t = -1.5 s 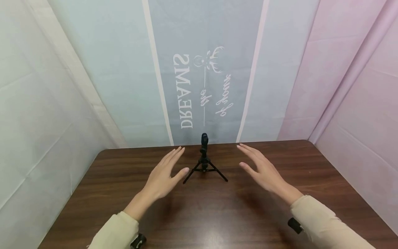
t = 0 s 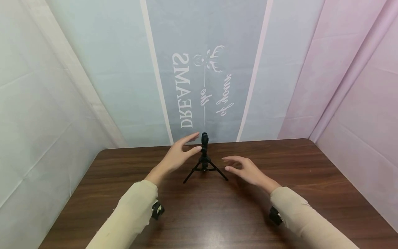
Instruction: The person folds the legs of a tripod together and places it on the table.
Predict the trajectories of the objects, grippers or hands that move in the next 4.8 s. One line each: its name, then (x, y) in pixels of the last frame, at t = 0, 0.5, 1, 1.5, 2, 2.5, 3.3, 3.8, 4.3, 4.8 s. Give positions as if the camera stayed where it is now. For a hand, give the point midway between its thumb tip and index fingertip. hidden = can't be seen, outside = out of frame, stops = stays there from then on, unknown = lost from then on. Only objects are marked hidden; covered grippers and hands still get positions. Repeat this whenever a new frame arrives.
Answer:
left hand: (203, 140) (208, 139) (215, 141) (213, 140) (212, 140) (211, 139) (209, 138) (208, 137) stops
right hand: (227, 165) (225, 171) (225, 178) (225, 181) (225, 182) (225, 181) (224, 178) (220, 177) (218, 176) (216, 176)

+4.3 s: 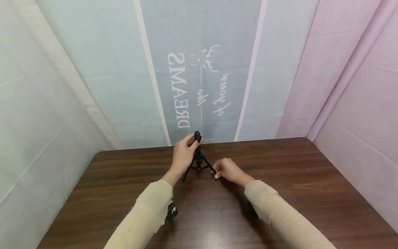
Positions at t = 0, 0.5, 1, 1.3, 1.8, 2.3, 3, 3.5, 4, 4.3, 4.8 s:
black mini tripod: (198, 154) (198, 154) (197, 154) (197, 153) (196, 153) (195, 153) (187, 155) (187, 159) (189, 158) (192, 157) (195, 158)
left hand: (204, 137) (203, 137) (202, 137) (202, 136) (202, 136) (197, 136) (175, 140) (176, 148) (175, 150) (178, 152) (180, 158)
right hand: (216, 177) (214, 176) (210, 174) (209, 174) (208, 173) (207, 172) (212, 170) (214, 170) (219, 164) (223, 161) (228, 160)

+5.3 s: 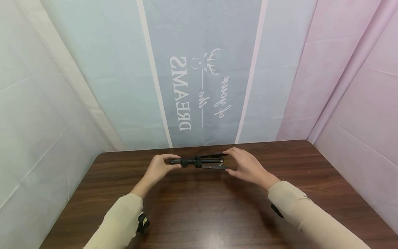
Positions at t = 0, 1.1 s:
left hand: (183, 164) (185, 174)

